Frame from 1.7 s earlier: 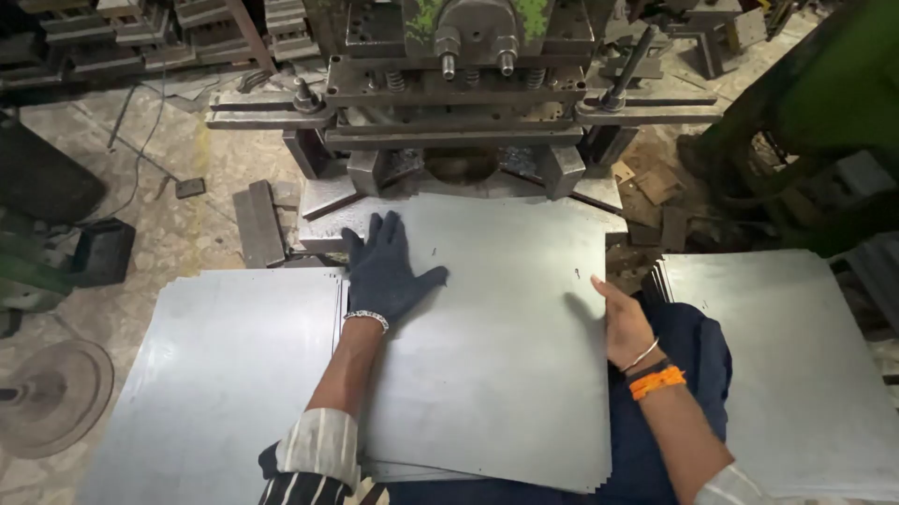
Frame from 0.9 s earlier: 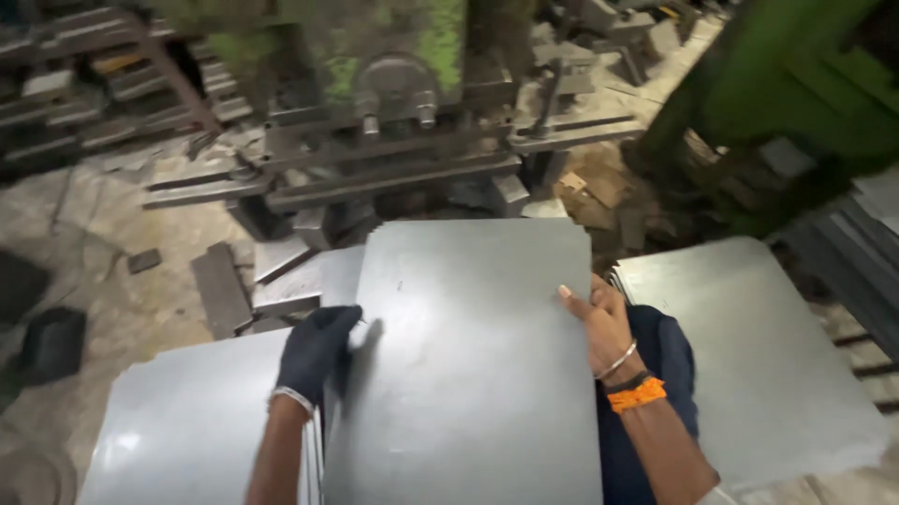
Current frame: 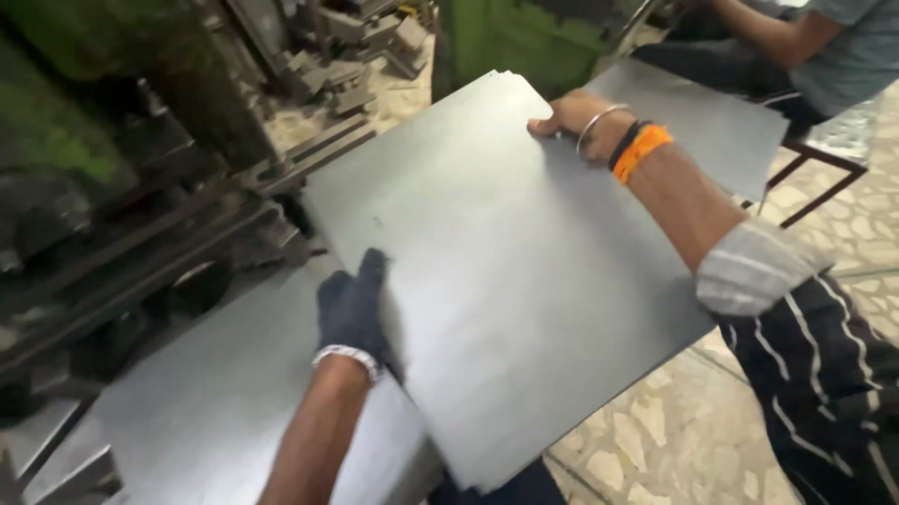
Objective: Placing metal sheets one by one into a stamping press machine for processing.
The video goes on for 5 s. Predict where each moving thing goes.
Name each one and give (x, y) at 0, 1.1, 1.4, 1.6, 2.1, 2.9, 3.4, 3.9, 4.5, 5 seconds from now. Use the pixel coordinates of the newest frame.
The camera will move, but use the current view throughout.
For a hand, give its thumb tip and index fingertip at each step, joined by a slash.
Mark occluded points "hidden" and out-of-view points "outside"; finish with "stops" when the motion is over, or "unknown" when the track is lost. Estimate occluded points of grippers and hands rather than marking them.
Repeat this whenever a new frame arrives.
bundle of metal sheets: (506, 274) (542, 261) (534, 264) (542, 259) (554, 249) (554, 249) (554, 249) (554, 249) hidden hidden
bundle of metal sheets: (232, 407) (232, 407) (232, 407) (232, 407) (232, 407) (358, 412) (355, 412) (385, 405) (536, 287) (539, 253)
left hand: (375, 258)/(371, 293) (520, 290)/(525, 291) (517, 288)/(521, 286) (512, 276)/(516, 286) (326, 274)/(295, 257) (215, 460)/(208, 471) (194, 471)/(204, 460) (217, 459)/(189, 489) (399, 273)/(396, 279) (496, 283)/(480, 306)
right hand: (536, 126)/(545, 128) (551, 213)/(586, 186) (543, 214)/(577, 200) (543, 213)/(569, 186) (357, 289)/(353, 259) (340, 330)/(343, 320) (328, 337)/(332, 320) (361, 323)/(358, 296) (576, 186)/(570, 175) (562, 192)/(589, 164)

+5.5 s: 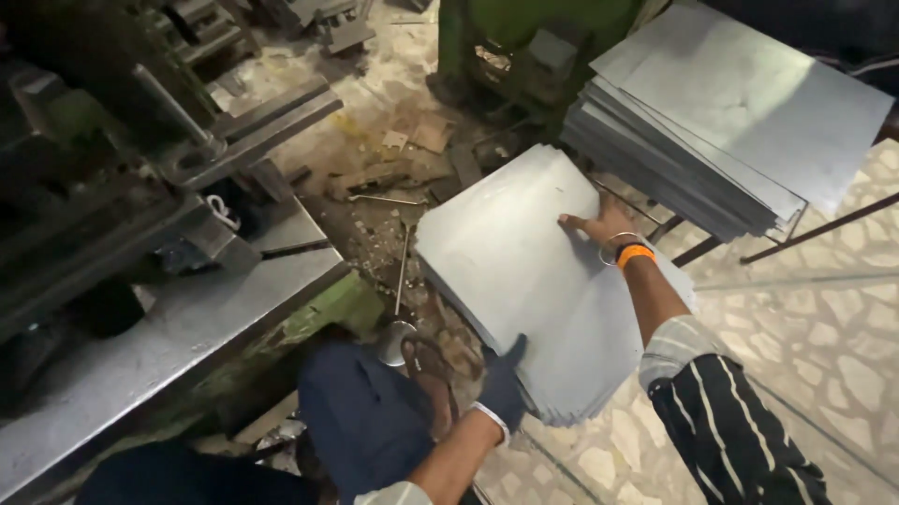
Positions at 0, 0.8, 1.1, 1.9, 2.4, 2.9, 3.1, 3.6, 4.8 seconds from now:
bundle of metal sheets: (545, 281) (493, 303) stops
notched metal sheet: outside outside outside outside outside outside outside (69, 455) (72, 433)
left hand: (521, 342)/(509, 332) (379, 305)/(390, 297) (139, 487)/(141, 456) outside outside outside outside (30, 499)/(22, 483) (4, 474)/(5, 468)
right hand: (561, 221)/(602, 192) (446, 270)/(449, 241) (159, 503)/(165, 474) outside outside outside (227, 442)/(216, 415) (246, 296)/(246, 273) (203, 297)/(211, 278)

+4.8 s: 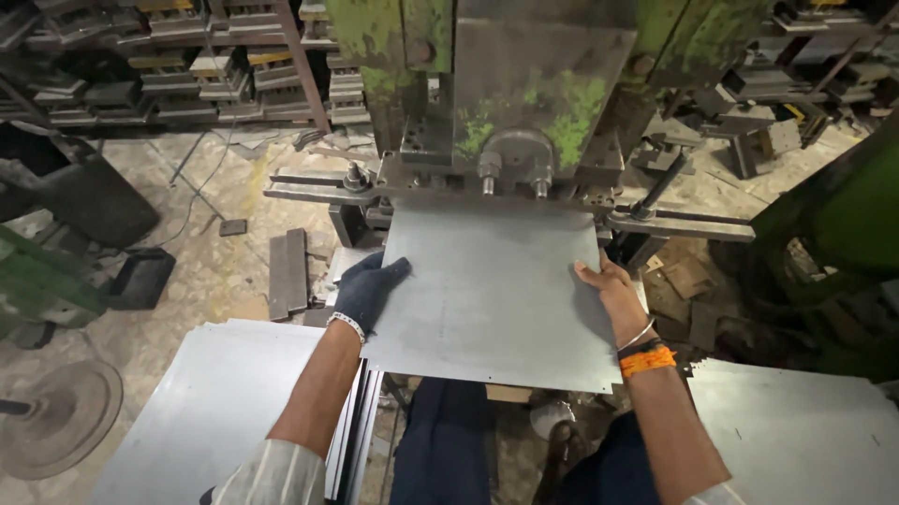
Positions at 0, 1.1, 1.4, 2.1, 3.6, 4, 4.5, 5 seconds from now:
notched metal sheet: (494, 288) (470, 452) (466, 446) (482, 462) stops
notched metal sheet: (225, 414) (225, 414) (225, 414) (222, 490) (499, 310) (502, 304) (497, 301) (488, 311)
left hand: (412, 265)/(400, 259) (390, 421)/(377, 403) (384, 400)/(377, 397) (144, 413)/(113, 449) (420, 268)/(405, 260) (430, 264)/(412, 257) (422, 259)/(402, 253) (420, 263)/(404, 255)
right hand: (572, 266)/(578, 256) (578, 428)/(580, 428) (565, 428)/(589, 409) (294, 435)/(296, 419) (588, 269)/(591, 258) (591, 270)/(598, 274) (585, 268)/(592, 275) (574, 268)/(579, 261)

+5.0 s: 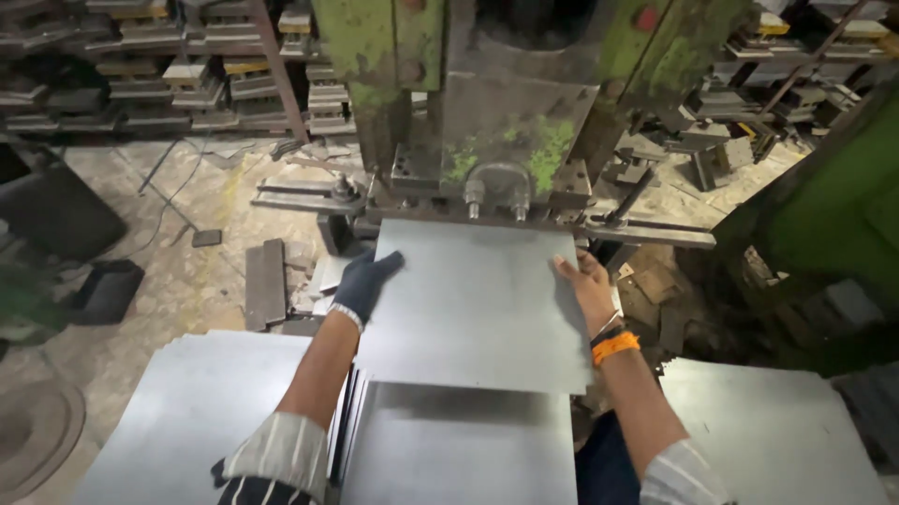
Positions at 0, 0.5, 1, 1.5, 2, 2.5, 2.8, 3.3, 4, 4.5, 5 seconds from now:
notched metal sheet: (475, 302) (422, 430) (450, 489) (450, 489) (450, 489) (450, 489) (450, 489) (450, 489) (450, 489) (450, 489) hidden
notched metal sheet: (204, 421) (204, 421) (204, 421) (138, 501) (277, 418) (464, 355) (476, 320) (477, 303) (466, 303) (462, 313) (442, 422)
left hand: (409, 256)/(393, 250) (354, 404)/(352, 378) (180, 409)/(117, 414) (46, 446)/(5, 500) (185, 382)/(209, 390) (391, 336)/(379, 316) (392, 288)/(380, 281) (388, 287)/(379, 271) (395, 281)/(378, 267) (389, 282)/(375, 265) (373, 358)/(362, 354)
right hand: (555, 260)/(560, 253) (545, 399)/(558, 391) (289, 429)/(286, 404) (260, 477)/(272, 447) (402, 398)/(437, 363) (564, 321)/(568, 305) (564, 280)/(567, 270) (557, 264)/(572, 271) (546, 282)/(550, 276) (544, 285)/(548, 271) (537, 352)/(535, 350)

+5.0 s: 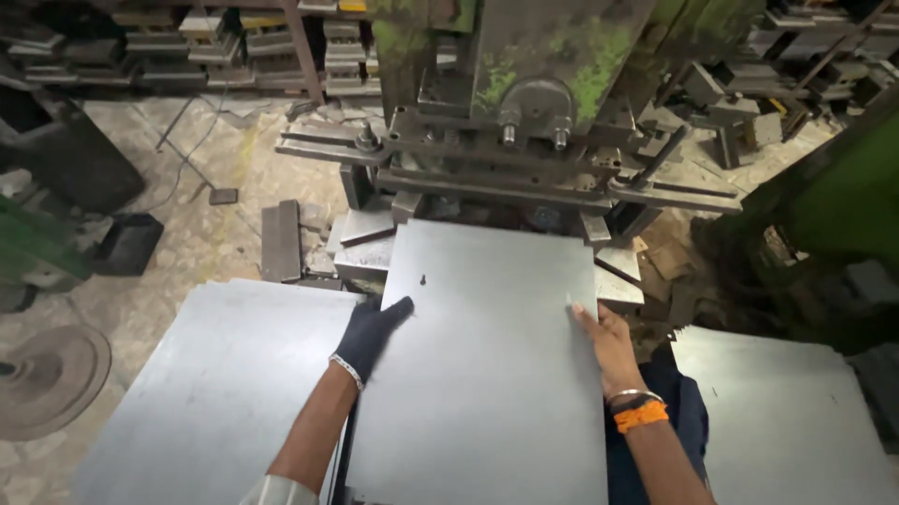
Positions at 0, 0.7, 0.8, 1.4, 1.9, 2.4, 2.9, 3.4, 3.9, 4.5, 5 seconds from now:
notched metal sheet: (211, 396) (211, 396) (226, 405) (271, 360) (506, 299) (518, 241) (515, 240) (504, 250) (500, 273) (493, 351) (493, 351)
left hand: (416, 304)/(401, 302) (235, 314)/(190, 314) (176, 336)/(132, 361) (179, 278)/(180, 301) (410, 291)/(419, 288) (437, 214)/(423, 209) (439, 208)/(422, 207) (434, 205)/(418, 205) (444, 243)/(405, 235) (352, 309)/(347, 297) (215, 338)/(163, 363)
right hand: (575, 307)/(572, 306) (348, 333)/(341, 322) (325, 363)/(316, 348) (356, 356)/(381, 323) (612, 298)/(620, 276) (605, 220)/(607, 216) (594, 211)/(596, 207) (585, 218)/(587, 214) (586, 270)/(589, 249) (578, 311)/(587, 319) (348, 370)/(342, 364)

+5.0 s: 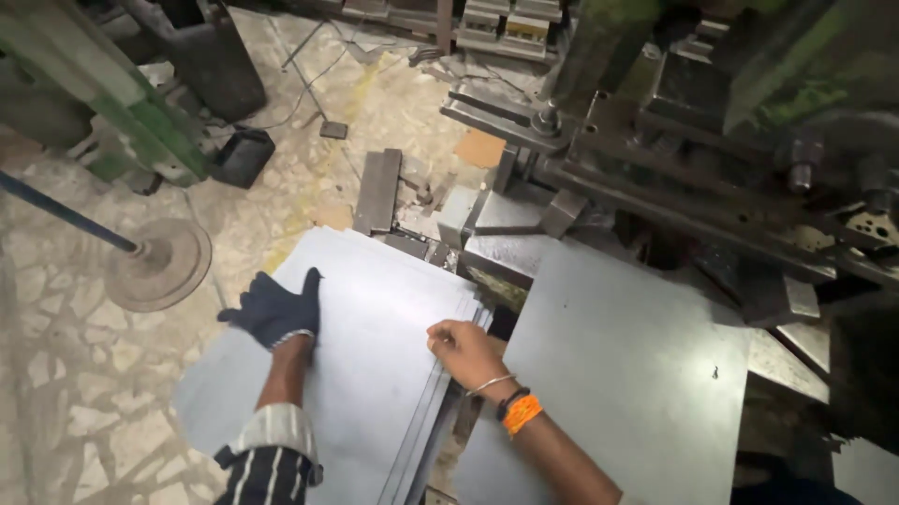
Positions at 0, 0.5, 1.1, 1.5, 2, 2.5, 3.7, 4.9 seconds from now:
notched metal sheet: (330, 368) (330, 368) (325, 348) (318, 331) (585, 371) (715, 325) (726, 285) (716, 303)
left hand: (313, 270)/(261, 280) (334, 254)/(297, 231) (288, 253)/(257, 272) (264, 223)/(245, 238) (443, 241)/(434, 228) (575, 263)/(560, 245) (593, 218)/(569, 211) (604, 229)/(572, 204)
right hand: (435, 345)/(427, 335) (423, 357)/(430, 337) (410, 396)/(412, 340) (406, 372)/(413, 329) (656, 363)/(659, 338) (776, 314)/(770, 300) (769, 269)/(773, 263) (758, 290)/(763, 277)

